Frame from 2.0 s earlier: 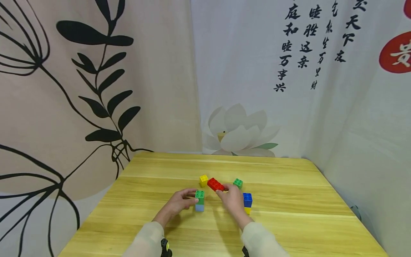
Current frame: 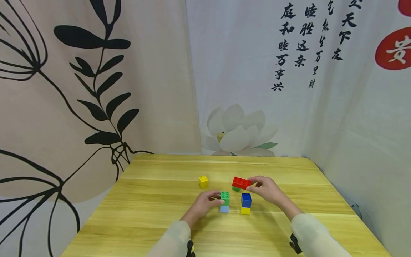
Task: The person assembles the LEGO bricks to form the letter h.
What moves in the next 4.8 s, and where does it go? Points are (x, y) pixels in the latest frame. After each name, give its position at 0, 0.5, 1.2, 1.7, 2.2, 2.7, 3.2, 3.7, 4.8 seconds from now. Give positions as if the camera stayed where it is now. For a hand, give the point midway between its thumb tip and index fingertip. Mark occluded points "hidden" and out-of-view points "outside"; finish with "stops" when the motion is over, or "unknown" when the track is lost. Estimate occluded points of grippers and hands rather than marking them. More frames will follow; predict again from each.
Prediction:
long red brick: (241, 183) (240, 186) (239, 189) (238, 190) stops
green and light blue brick stack: (225, 202) (230, 203) (230, 202) (231, 203) (232, 204) stops
left hand: (220, 197) (225, 196) (225, 197) (226, 197) (227, 195) stops
right hand: (243, 185) (241, 187) (240, 190) (239, 190) (239, 191) (238, 192) (238, 192) (238, 193) (242, 198)

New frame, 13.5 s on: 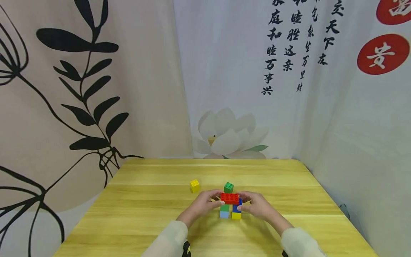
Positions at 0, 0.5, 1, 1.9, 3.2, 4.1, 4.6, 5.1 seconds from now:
long red brick: (229, 198) (230, 198) (228, 198) (228, 198) (214, 194) (211, 194) stops
green and light blue brick stack: (225, 211) (225, 211) (223, 211) (224, 211) (209, 206) (206, 206) stops
blue and yellow brick stack: (236, 211) (237, 211) (236, 210) (237, 210) (222, 205) (218, 205) stops
left hand: (222, 198) (222, 197) (220, 197) (222, 197) (206, 192) (203, 192) stops
right hand: (232, 199) (230, 198) (228, 200) (228, 196) (215, 192) (212, 193) (213, 194) (228, 181)

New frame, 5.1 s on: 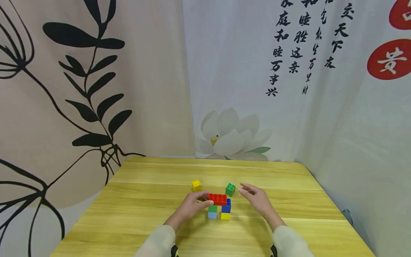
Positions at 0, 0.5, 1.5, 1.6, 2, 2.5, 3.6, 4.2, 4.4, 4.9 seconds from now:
green square brick: (231, 189) (231, 189) (231, 189) (231, 189) (230, 190) (234, 190) (236, 181) (234, 178) (231, 178) (226, 180)
right hand: (236, 186) (240, 181) (230, 186) (230, 187) (229, 189) (232, 189) (234, 178) (232, 176) (229, 176) (225, 178)

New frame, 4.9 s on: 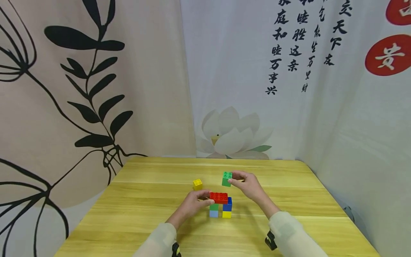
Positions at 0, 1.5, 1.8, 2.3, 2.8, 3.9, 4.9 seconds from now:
green square brick: (227, 178) (217, 186) (216, 188) (214, 190) stops
right hand: (225, 177) (214, 184) (213, 186) (212, 189) (211, 188) (211, 189) (211, 191)

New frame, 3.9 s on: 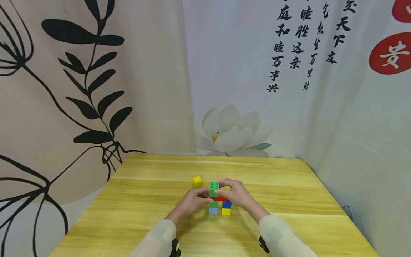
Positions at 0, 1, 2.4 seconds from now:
right hand: (211, 187) (211, 189) (224, 198)

